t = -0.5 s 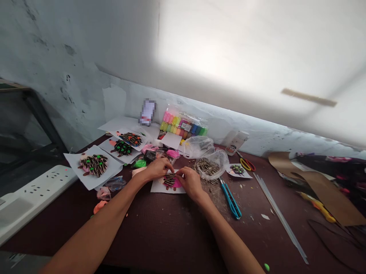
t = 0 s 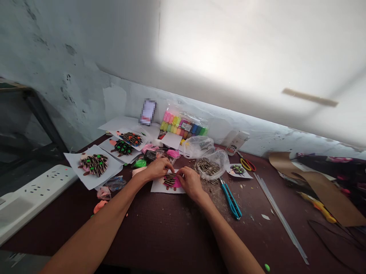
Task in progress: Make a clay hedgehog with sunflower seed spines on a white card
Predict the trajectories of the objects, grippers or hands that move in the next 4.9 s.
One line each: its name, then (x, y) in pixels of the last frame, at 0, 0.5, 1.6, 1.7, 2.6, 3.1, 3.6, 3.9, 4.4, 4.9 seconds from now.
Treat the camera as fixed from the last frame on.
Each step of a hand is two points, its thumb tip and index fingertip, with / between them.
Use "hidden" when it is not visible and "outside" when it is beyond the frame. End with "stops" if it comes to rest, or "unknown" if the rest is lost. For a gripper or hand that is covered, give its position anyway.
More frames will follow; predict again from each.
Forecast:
right hand: (178, 175)/(176, 176) (179, 174)/(176, 178) (193, 167)/(190, 168) (193, 166)/(190, 167) (183, 176)/(183, 177) (181, 177)/(179, 179) (180, 177)/(177, 178) (180, 177)/(177, 177) (180, 177)/(177, 178) (183, 173)/(181, 173)

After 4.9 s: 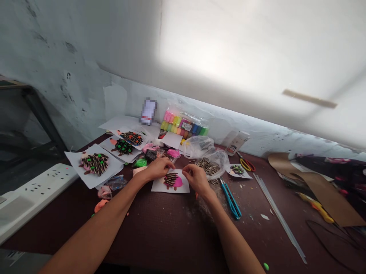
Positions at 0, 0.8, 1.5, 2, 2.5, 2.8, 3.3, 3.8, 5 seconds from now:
striped sunflower seed: hidden hidden (185, 170) (181, 177) (186, 174) (187, 176) (181, 177) (177, 177) (176, 179)
right hand: (184, 172)/(181, 172) (194, 167)/(191, 168) (187, 171)/(185, 171) (185, 175)/(183, 177) (190, 173)/(186, 174) (190, 176)/(186, 175) (185, 176)/(181, 178) (180, 177)/(178, 178) (179, 178)/(177, 179)

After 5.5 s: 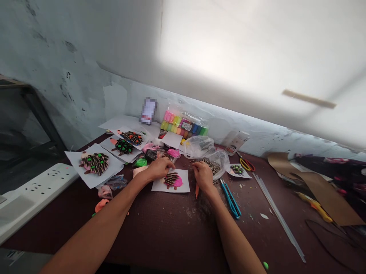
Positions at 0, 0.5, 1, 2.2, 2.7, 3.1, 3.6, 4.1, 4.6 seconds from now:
striped sunflower seed: hidden hidden (192, 159) (183, 176) (179, 177) (177, 176) (177, 177) hidden hidden
left hand: (166, 168)/(173, 169) (164, 166)/(170, 168) (165, 167)/(168, 169) (169, 170)/(175, 172) (175, 172)/(175, 174) (175, 172)/(175, 174) (173, 170)/(175, 173) stops
right hand: (194, 166)/(191, 165) (195, 160)/(194, 162) (193, 159)/(192, 160) (187, 177)/(183, 177) (183, 177)/(178, 178) (180, 177)/(177, 177) (180, 178)/(177, 179) (180, 177)/(176, 179) (189, 172)/(185, 173)

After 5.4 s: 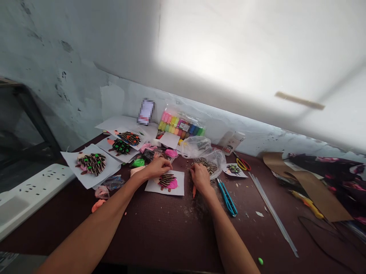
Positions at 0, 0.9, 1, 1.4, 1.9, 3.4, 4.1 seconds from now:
striped sunflower seed: hidden (181, 174) (182, 175) (179, 176) (177, 179) (175, 180) hidden
right hand: (192, 170)/(191, 169) (186, 172)/(185, 173) (185, 172)/(183, 172) (181, 176)/(179, 176) (182, 179)/(176, 180) (179, 180)/(175, 182) (192, 173)/(189, 172)

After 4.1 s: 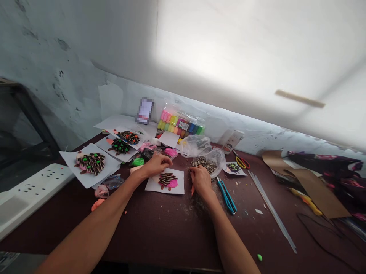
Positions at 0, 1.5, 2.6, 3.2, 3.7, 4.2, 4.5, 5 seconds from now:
right hand: (192, 172)/(189, 171) (178, 176)/(175, 178) (175, 175)/(172, 179) (181, 173)/(180, 174) (193, 170)/(192, 171) (191, 170)/(189, 171) (192, 170)/(188, 170) (193, 175)/(190, 175)

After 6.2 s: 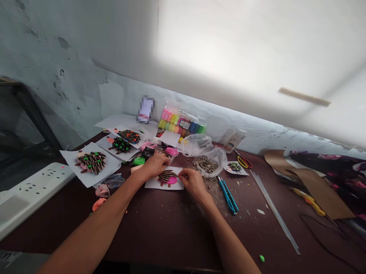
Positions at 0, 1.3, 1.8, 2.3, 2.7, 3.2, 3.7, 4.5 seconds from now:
left hand: (164, 165)/(168, 167) (164, 165)/(168, 167) (164, 165)/(167, 167) (164, 165)/(168, 167) (164, 165)/(168, 166) (163, 165)/(167, 167) (164, 165)/(168, 167) (154, 150)/(159, 151)
right hand: (181, 177)/(177, 178) (193, 171)/(190, 171) (198, 172)/(195, 171) (195, 167)/(191, 166) (194, 169)/(191, 170) (194, 169)/(189, 168) (193, 173)/(190, 173) (192, 169)/(189, 170)

